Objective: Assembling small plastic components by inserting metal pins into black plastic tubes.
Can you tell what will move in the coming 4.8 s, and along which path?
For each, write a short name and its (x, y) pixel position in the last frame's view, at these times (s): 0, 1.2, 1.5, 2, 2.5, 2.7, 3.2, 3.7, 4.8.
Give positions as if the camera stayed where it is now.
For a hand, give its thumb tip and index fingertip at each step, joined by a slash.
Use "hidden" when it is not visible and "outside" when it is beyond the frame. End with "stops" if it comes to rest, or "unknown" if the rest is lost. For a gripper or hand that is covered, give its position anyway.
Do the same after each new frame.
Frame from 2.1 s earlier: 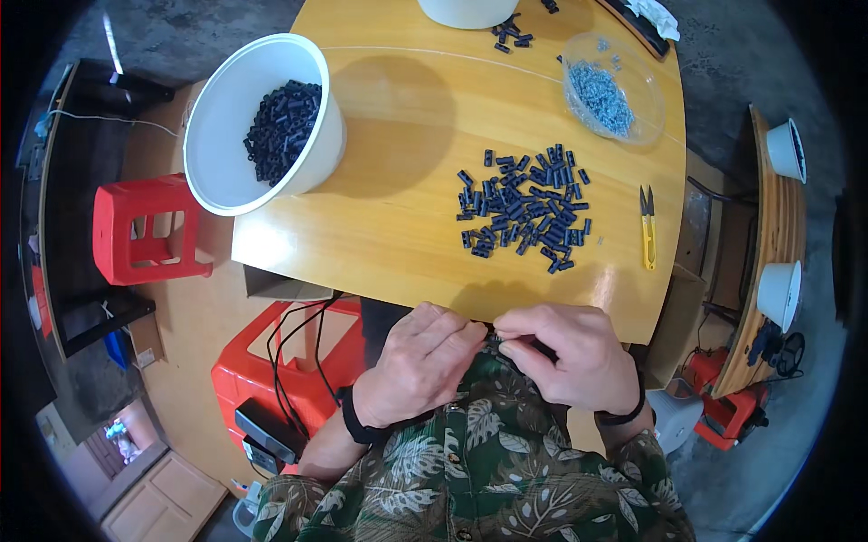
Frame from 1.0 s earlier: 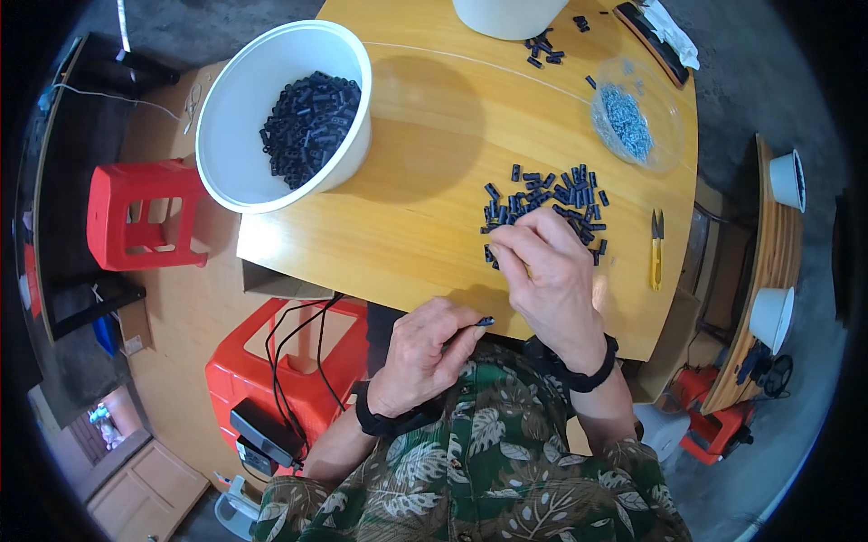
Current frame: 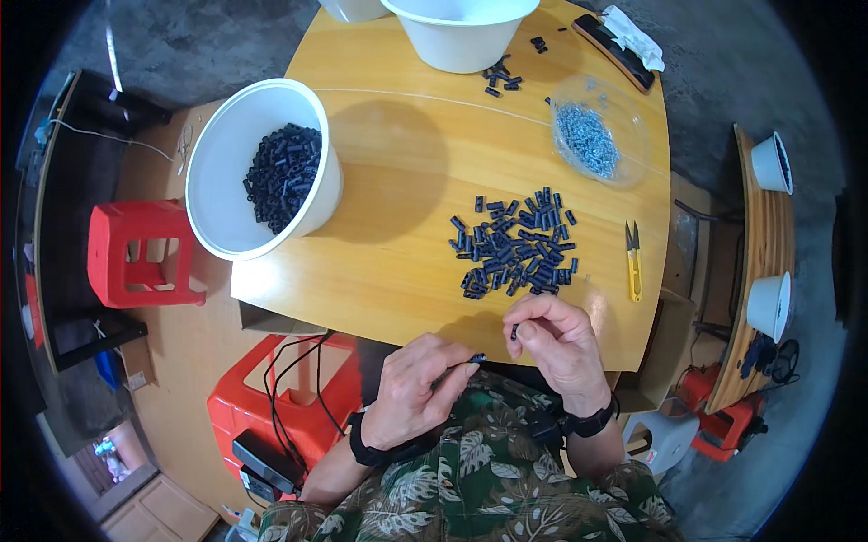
black plastic tube: (476, 359) (483, 370) (482, 375) (489, 373) (490, 375) (491, 368) (486, 374) hidden hidden
black plastic insert: (514, 332) (496, 368) (493, 373) (499, 370) (500, 373) (497, 368) (490, 373) hidden hidden
left hand: (472, 367)/(471, 356) (471, 378)/(475, 361) (470, 381)/(474, 368) (477, 382)/(478, 369) (479, 385)/(477, 370) (475, 380)/(481, 363) (478, 382)/(479, 363) (479, 393)/(485, 374) (276, 346)/(275, 332)
right hand: (518, 326)/(507, 316) (507, 372)/(503, 362) (502, 376)/(502, 366) (507, 372)/(498, 363) (506, 371)/(502, 368) (503, 365)/(501, 365) (490, 374)/(480, 359) (478, 398)/(457, 372) (514, 319)/(515, 317)

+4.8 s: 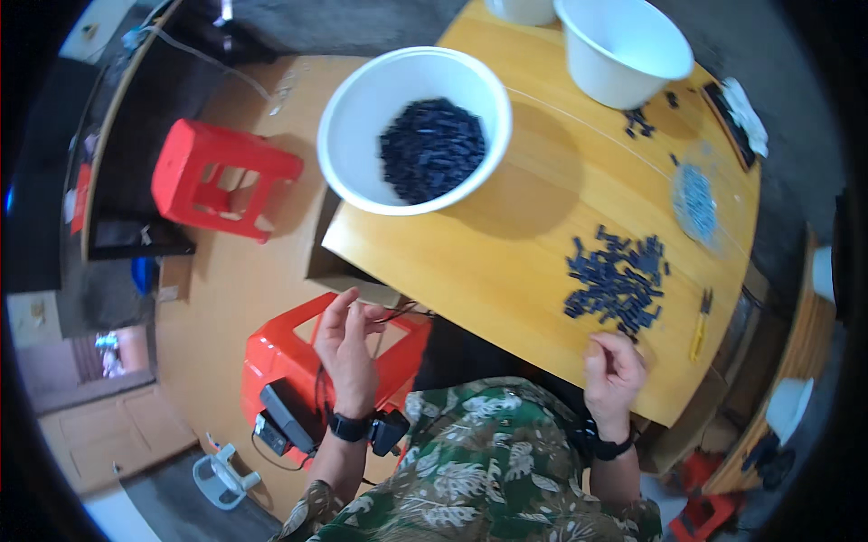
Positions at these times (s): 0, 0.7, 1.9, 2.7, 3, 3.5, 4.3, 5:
black plastic tube: hidden (565, 313) (560, 366) (551, 358) (551, 359) (560, 379) (562, 382) (560, 387)
small metal spring: hidden hidden hidden (663, 327) (642, 345) (603, 377) (571, 382) hidden
left hand: (356, 306)/(357, 292) (544, 322)/(562, 307) (549, 376)/(561, 359) (540, 362)/(551, 353) (541, 363)/(550, 354) (552, 384)/(559, 369) (546, 392)/(558, 373) (549, 393)/(558, 381)
right hand: (590, 345)/(592, 344) (581, 343)/(587, 339) (573, 365)/(568, 365) (651, 340)/(656, 338) (654, 330)/(660, 328) (605, 380)/(605, 371) (577, 389)/(586, 376) (569, 389)/(580, 366)

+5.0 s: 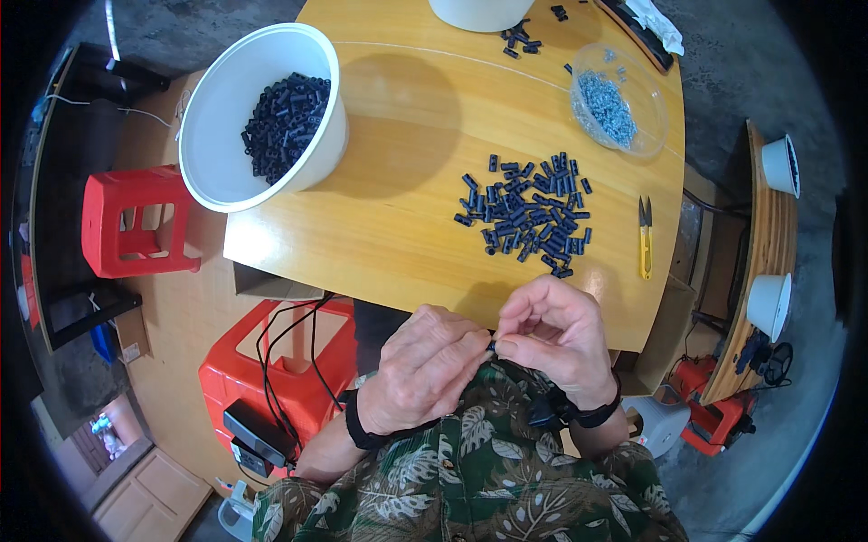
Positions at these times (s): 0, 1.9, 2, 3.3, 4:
right hand: (499, 345)/(505, 317) (529, 330)/(519, 319) (529, 332)/(519, 321) (512, 334)/(508, 336) (512, 331)/(507, 329)

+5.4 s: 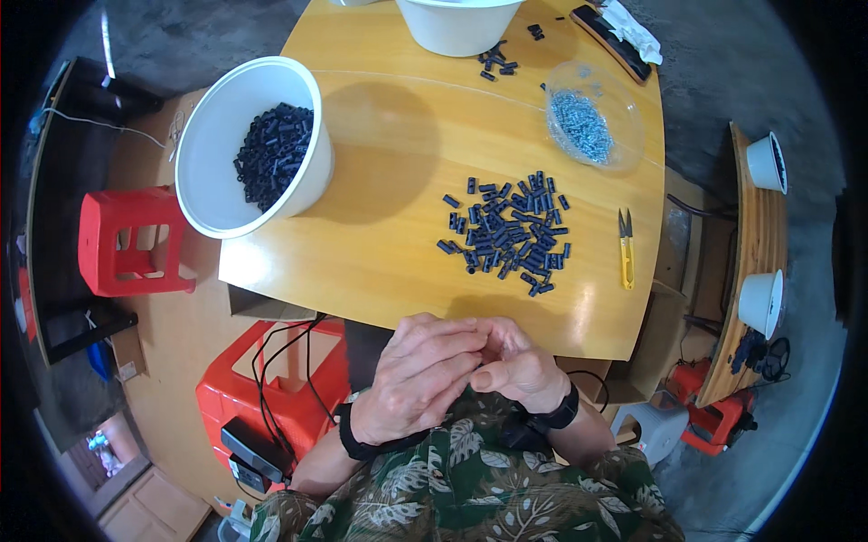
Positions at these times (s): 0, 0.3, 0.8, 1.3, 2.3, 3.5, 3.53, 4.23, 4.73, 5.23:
pinch of metal springs: hidden hidden hidden hidden hidden (609, 127) (614, 135) (583, 238) stops
black plastic piece: hidden hidden hidden hidden hidden hidden hidden hidden (452, 155) (430, 64)
black plastic piece: hidden hidden hidden hidden hidden hidden hidden hidden (509, 156) (485, 72)
left hand: (474, 378)/(477, 358) (477, 376)/(481, 356) (368, 346)/(363, 329) (252, 328)/(245, 323) (392, 277)/(385, 249) (566, 312)/(578, 265) (568, 307)/(580, 260) (571, 283)/(567, 221) (568, 283)/(553, 216) (566, 282)/(548, 216)
right hand: (477, 386)/(449, 351) (480, 381)/(452, 347) (503, 307)/(489, 319) (549, 281)/(541, 298) (571, 141)/(573, 109) (608, 124)/(605, 118) (616, 130)/(612, 123) (583, 239)/(584, 234) (622, 243)/(615, 231) (631, 247)/(627, 242)

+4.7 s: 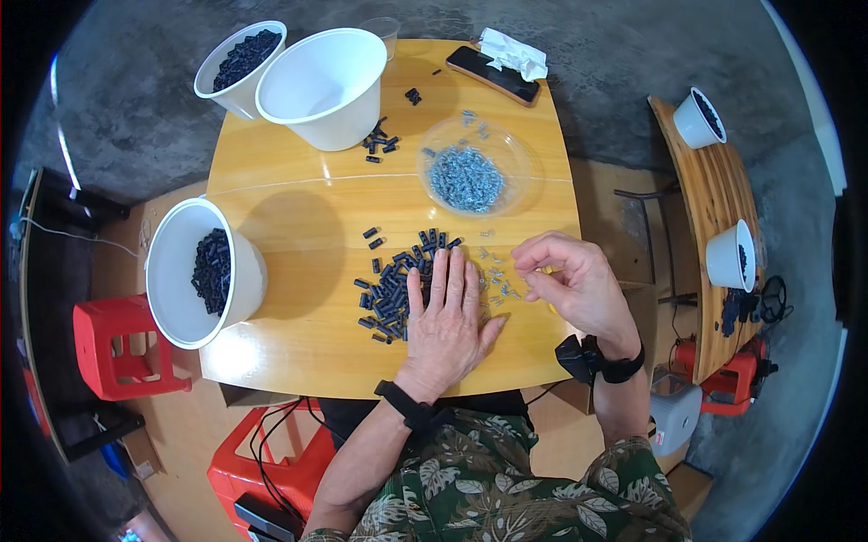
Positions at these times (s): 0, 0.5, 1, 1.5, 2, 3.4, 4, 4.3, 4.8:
black plastic piece: (370, 233) (328, 139) stops
black plastic piece: (376, 243) (337, 178) (337, 178) (337, 178) (337, 178) (349, 144) stops
black plastic piece: hidden (397, 248) (378, 215) (378, 215) (378, 215) hidden hidden hidden hidden
right hand: (530, 274)/(519, 266) (546, 272)/(540, 270) (565, 248)/(557, 235) (542, 290)/(547, 267) (540, 287)/(547, 266) (458, 362)/(459, 355) (457, 360)/(456, 352) (456, 356)/(457, 348) (458, 349)/(458, 341)

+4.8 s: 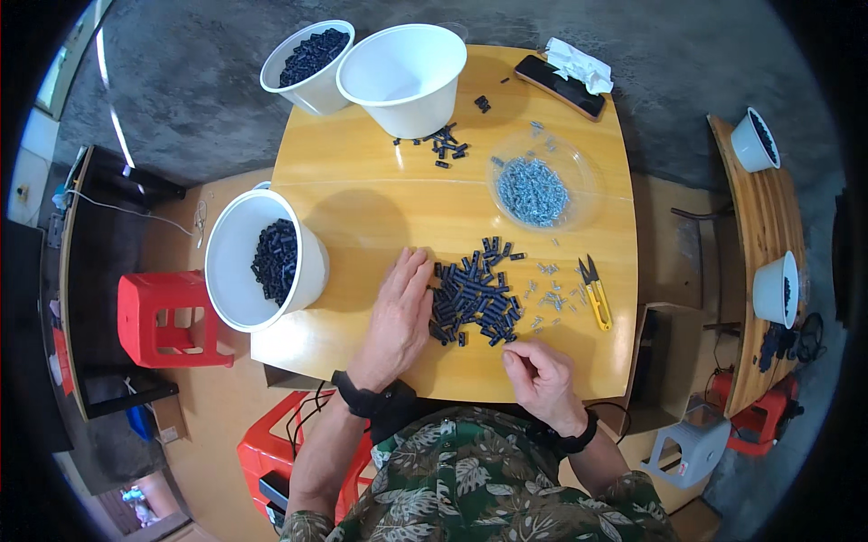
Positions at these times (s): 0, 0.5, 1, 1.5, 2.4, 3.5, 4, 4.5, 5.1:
pile of black plastic pieces: (472, 295) (460, 296) (456, 298) (455, 301) (464, 312) stops
black plastic tube: hidden hidden hidden hidden (549, 363) (533, 389) (477, 392) (466, 398) (460, 405)
left hand: (424, 295)/(430, 262) (454, 316)/(437, 275) (461, 329)/(441, 280) (447, 327)/(440, 286) (389, 349)/(391, 317) (434, 403)/(439, 381) (473, 414)/(469, 389) (465, 409)/(461, 385) (460, 412)/(461, 397)
right hand: (507, 357)/(508, 349) (476, 272)/(487, 235) (463, 304)/(476, 266) (455, 324)/(465, 285) (562, 361)/(565, 349) (539, 376)/(533, 375) (487, 386)/(485, 378) (478, 399)/(481, 386) (470, 406)/(467, 389)

